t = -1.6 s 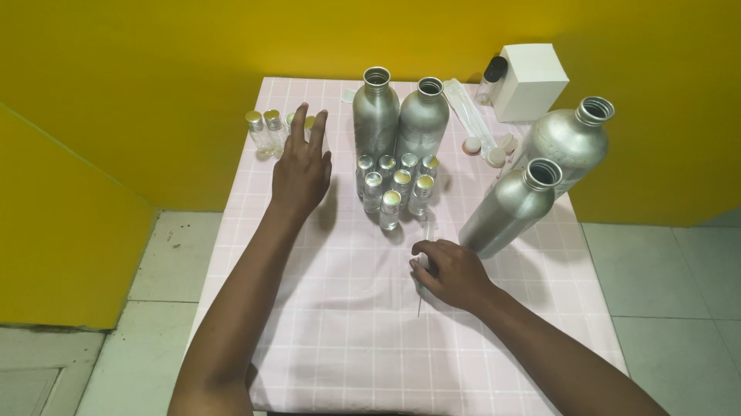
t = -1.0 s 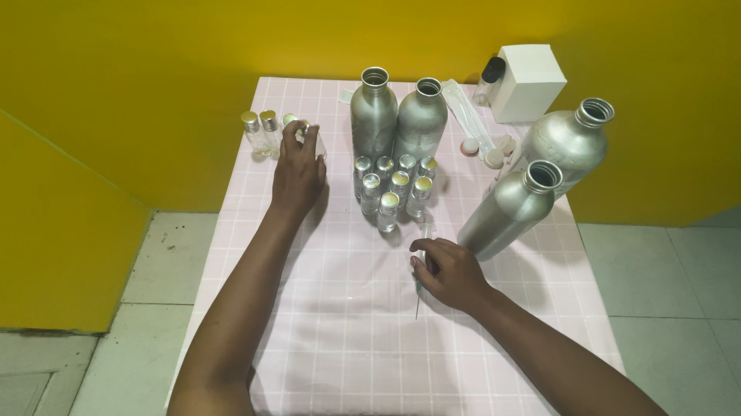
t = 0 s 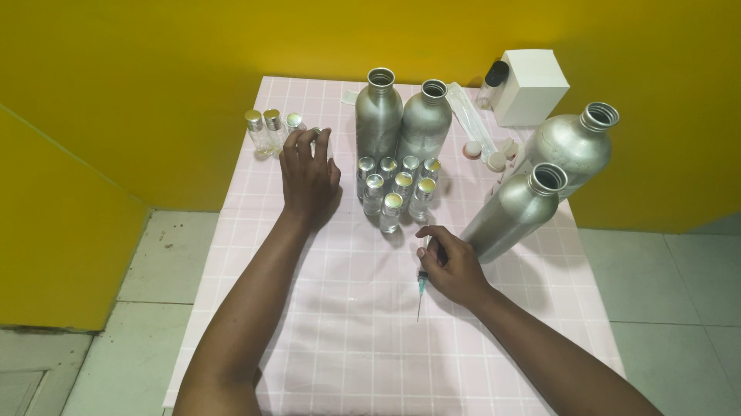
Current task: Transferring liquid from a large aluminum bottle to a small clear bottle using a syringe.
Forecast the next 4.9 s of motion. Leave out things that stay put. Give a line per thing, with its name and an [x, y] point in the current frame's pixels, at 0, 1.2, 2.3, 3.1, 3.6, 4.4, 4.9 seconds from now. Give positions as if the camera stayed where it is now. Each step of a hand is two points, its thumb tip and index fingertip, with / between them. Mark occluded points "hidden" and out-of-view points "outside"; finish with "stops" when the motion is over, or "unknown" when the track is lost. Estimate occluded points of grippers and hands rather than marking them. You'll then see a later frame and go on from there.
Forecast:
plastic syringe with needle: [424, 254] [424, 254] [424, 254] [425, 255] [443, 254] [582, 130] [550, 137]
small clear bottle: [315, 146] [329, 248] [410, 274] [408, 270] [408, 270] [418, 262] [440, 260]
small metal screw cap: [315, 132] hidden hidden hidden hidden [356, 254] [356, 254]
left hand: [330, 165]/[331, 128] [353, 230]/[348, 209] [362, 272]/[370, 265] [364, 244]/[372, 240] [357, 272]/[361, 262] [406, 277]/[418, 250] [443, 270]/[449, 247]
right hand: [421, 250]/[418, 237] [417, 258]/[417, 242] [398, 287]/[408, 264] [422, 253]/[424, 229] [452, 276]/[441, 243] [610, 108]/[610, 88] [557, 121]/[554, 115]

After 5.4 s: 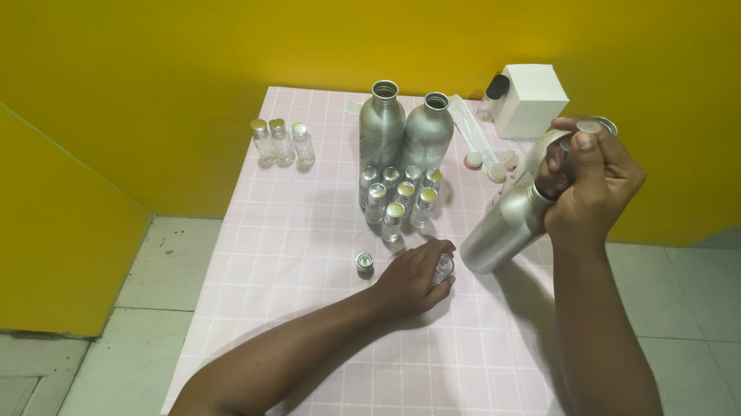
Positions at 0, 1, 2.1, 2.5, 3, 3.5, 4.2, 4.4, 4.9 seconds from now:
plastic syringe with needle: [566, 148] [580, 155] [702, 231] [655, 247] [539, 211] [514, 204] [518, 210] [529, 212] [530, 212]
small clear bottle: [442, 269] [441, 269] [432, 255] [434, 254] [436, 256] [438, 261] [439, 261] stops
left hand: [448, 281]/[451, 248] [448, 281]/[450, 248] [449, 273]/[437, 239] [448, 271]/[445, 241] [451, 276]/[445, 242] [450, 275]/[440, 255] [450, 273]/[437, 241] [450, 274]/[433, 245] [453, 275]/[454, 239]
right hand: [578, 131]/[565, 128] [600, 140]/[579, 132] [737, 277]/[698, 218] outside/[633, 269] [607, 204]/[530, 236] [570, 183]/[512, 228] [568, 189]/[514, 233] [585, 187]/[532, 231] [579, 189]/[532, 230]

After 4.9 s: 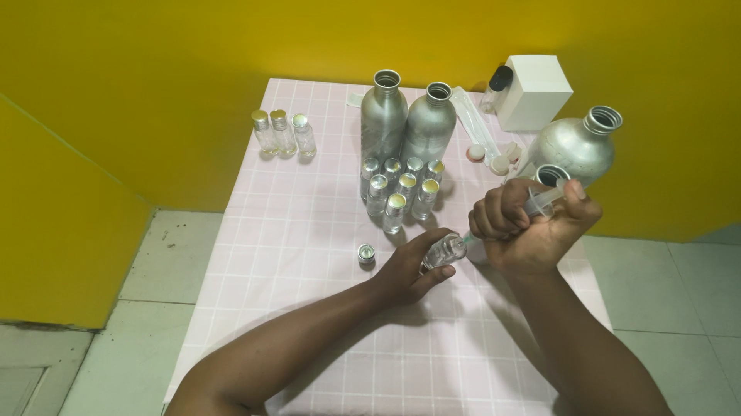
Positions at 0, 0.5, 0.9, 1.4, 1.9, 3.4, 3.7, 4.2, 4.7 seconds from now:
plastic syringe with needle: [533, 206] [521, 205] [521, 209] [515, 213] [672, 189] [590, 155] [593, 156] [597, 154] [599, 155]
left hand: [455, 270]/[455, 233] [454, 269]/[439, 240] [452, 264]/[455, 229] [454, 268]/[438, 236] [448, 261]/[448, 236] stops
right hand: [582, 183]/[534, 225] [570, 179]/[522, 225] [559, 182]/[521, 226] [547, 186]/[516, 230] [740, 224]/[723, 149] [613, 139]/[584, 122] [618, 140]/[592, 126] [624, 138]/[597, 123] [626, 137]/[600, 124]

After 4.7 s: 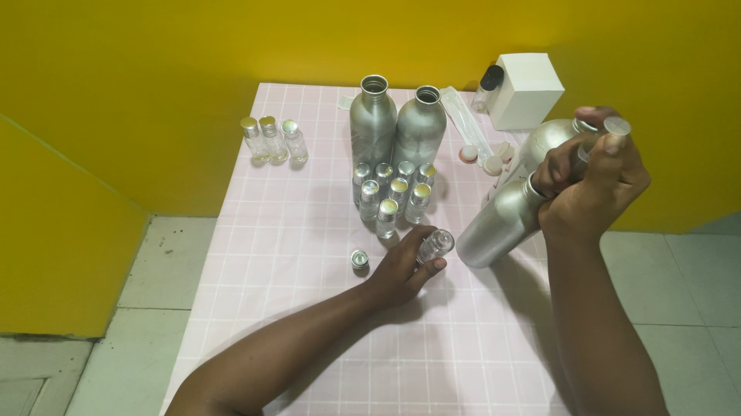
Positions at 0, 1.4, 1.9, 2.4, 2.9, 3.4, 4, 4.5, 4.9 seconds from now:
plastic syringe with needle: [585, 153] [662, 161] [688, 174] [666, 178] [666, 178] [612, 247] [515, 207] stops
right hand: [610, 135]/[585, 121] [671, 146]/outside [736, 165]/[702, 172] outside/[709, 184] [733, 170]/[704, 176] [716, 318]/[584, 261] [575, 193]/[513, 229] [566, 186]/[516, 226] [555, 185]/[517, 223]

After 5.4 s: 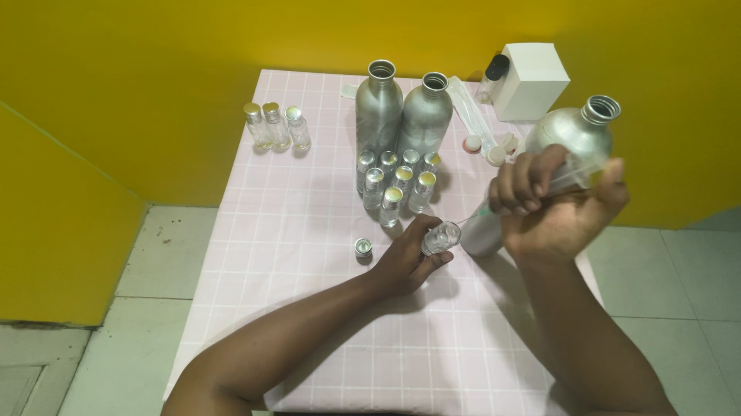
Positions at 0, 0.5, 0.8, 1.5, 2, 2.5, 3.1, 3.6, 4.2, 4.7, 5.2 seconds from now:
plastic syringe with needle: [550, 185] [621, 138] [573, 140] [581, 136] [582, 139] [589, 140] [603, 141] [604, 131] [601, 139] [596, 138] [591, 140]
right hand: [616, 170]/[544, 198] [644, 128]/[653, 95] [585, 128]/[575, 123] [596, 120]/[571, 108] [595, 123]/[575, 106] [612, 123]/[586, 107] [644, 130]/[606, 110] [641, 118]/[606, 96] [634, 122]/[601, 97] [627, 118]/[596, 99] [626, 118]/[591, 100]

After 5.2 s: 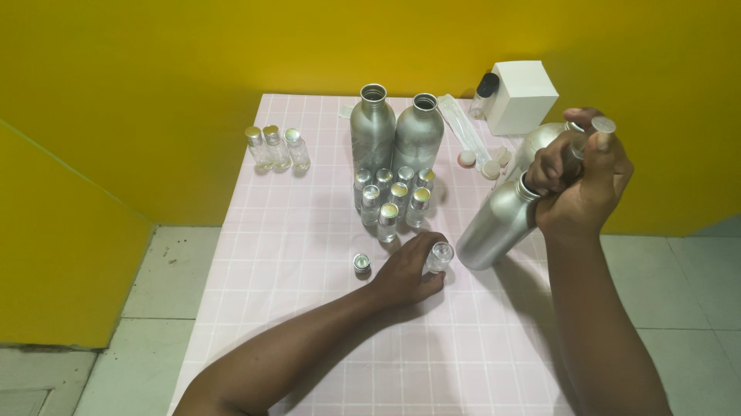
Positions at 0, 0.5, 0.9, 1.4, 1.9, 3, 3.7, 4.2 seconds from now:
right hand: [603, 134]/[571, 118] [595, 135]/[566, 120] [596, 135]/[567, 120] [590, 132]/[562, 118] [594, 134]/[567, 119] [591, 129]/[563, 117] [589, 128]/[568, 112] [596, 129]/[567, 109]

